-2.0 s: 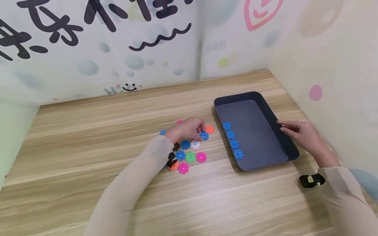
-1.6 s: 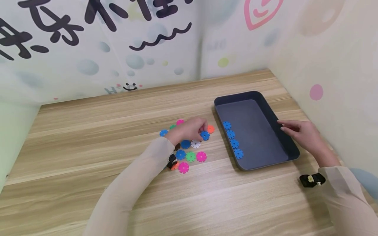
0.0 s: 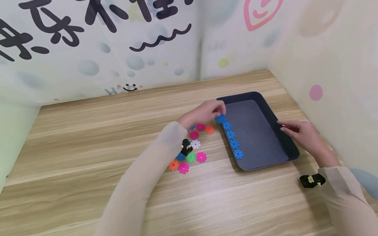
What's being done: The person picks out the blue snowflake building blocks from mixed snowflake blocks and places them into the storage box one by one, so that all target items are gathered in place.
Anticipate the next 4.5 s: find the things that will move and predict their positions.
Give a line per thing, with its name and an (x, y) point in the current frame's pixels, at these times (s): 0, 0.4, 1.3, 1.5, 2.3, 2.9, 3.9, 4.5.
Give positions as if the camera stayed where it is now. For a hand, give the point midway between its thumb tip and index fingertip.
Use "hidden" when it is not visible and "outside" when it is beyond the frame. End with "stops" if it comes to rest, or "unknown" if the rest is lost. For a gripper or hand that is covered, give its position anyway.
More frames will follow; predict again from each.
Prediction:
left hand: (222, 114) (225, 110) (224, 111) (224, 111) (225, 110) (219, 104) (191, 122) (191, 125)

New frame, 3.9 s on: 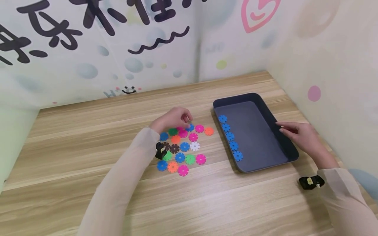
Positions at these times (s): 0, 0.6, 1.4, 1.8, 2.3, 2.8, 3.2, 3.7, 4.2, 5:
blue snowflake block: (190, 127) (190, 127) (190, 127) (191, 128) (197, 126) (220, 131) (234, 137) (243, 145) (248, 150) (248, 154)
left hand: (190, 124) (190, 127) (190, 127) (191, 125) (198, 122) (221, 126) (236, 133) (246, 140) (250, 145) (249, 147)

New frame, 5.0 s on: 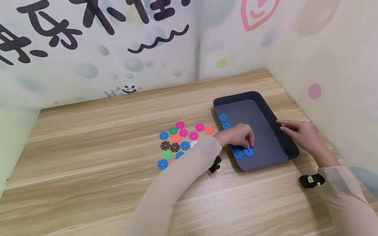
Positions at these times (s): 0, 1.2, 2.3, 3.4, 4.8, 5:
left hand: (250, 145) (214, 137) (183, 145) (184, 145) (186, 143) (187, 141)

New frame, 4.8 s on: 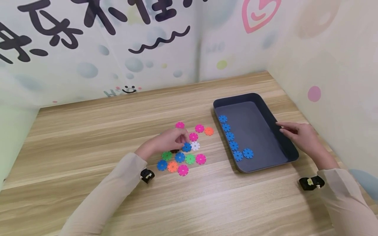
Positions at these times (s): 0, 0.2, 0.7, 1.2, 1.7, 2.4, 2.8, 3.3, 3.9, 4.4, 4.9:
blue snowflake block: (187, 147) (188, 146) (209, 142) (233, 138) (239, 140) (243, 141) stops
left hand: (186, 144) (188, 142) (208, 139) (232, 134) (241, 134) (244, 135) (245, 136) (245, 137) (238, 130) (207, 133) (187, 147)

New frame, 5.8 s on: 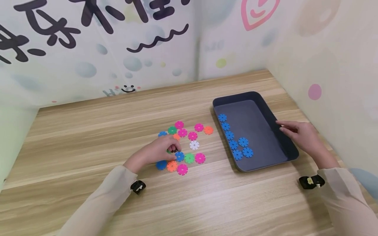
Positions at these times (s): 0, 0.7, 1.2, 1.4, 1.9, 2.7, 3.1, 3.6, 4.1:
blue snowflake block: (180, 156) (180, 156) (180, 156) (180, 156) (180, 157) (180, 157) (182, 158) (191, 150) (215, 138)
left hand: (178, 155) (179, 156) (180, 157) (180, 157) (180, 158) (181, 158) (182, 156) (191, 145) (215, 133)

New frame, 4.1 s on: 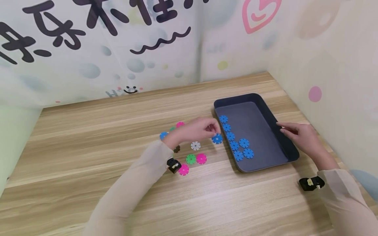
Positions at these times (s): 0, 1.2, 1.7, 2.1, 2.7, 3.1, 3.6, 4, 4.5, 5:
blue snowflake block: (217, 138) (241, 132) stops
left hand: (216, 134) (241, 127) (241, 127) (242, 127) (242, 127) (236, 122) (215, 121) (195, 129) (169, 137) (161, 137)

